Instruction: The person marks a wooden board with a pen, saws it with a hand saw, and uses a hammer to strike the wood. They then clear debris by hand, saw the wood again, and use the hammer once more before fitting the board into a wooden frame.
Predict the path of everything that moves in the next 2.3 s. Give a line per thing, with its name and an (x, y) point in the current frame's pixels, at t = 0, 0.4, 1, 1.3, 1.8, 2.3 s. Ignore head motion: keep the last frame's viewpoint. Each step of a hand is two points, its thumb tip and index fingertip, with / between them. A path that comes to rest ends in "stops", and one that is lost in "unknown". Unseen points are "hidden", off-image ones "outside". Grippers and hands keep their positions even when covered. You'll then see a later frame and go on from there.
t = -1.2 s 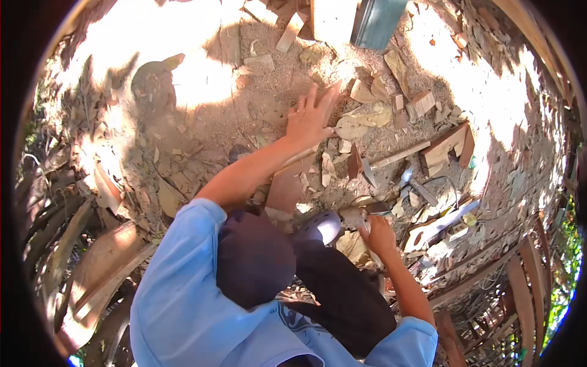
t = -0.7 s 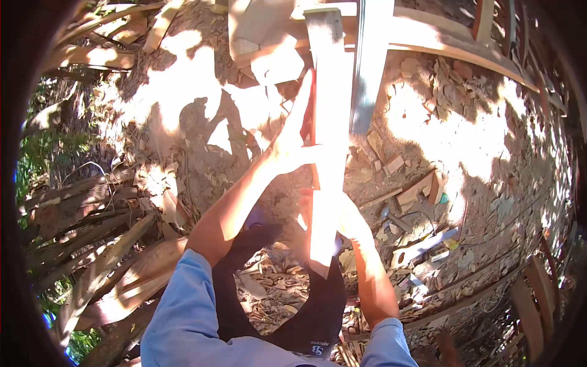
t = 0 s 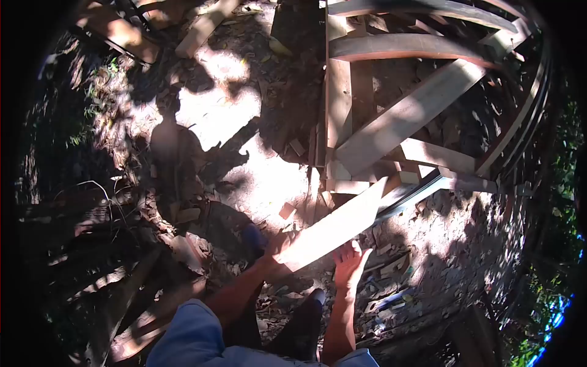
pale wooden board with angled end: (330, 231) (358, 191) (393, 126) (390, 126) stops
left hand: (295, 255)/(297, 236) (333, 176)/(335, 162) (314, 100)/(318, 117) (324, 103)/(331, 124) (326, 107)/(322, 126) (326, 104)/(323, 123)
right hand: (371, 252)/(357, 241) (419, 182)/(410, 176) (429, 109)/(433, 117) (426, 116)/(430, 122) (421, 112)/(426, 121) (422, 118)/(420, 128)

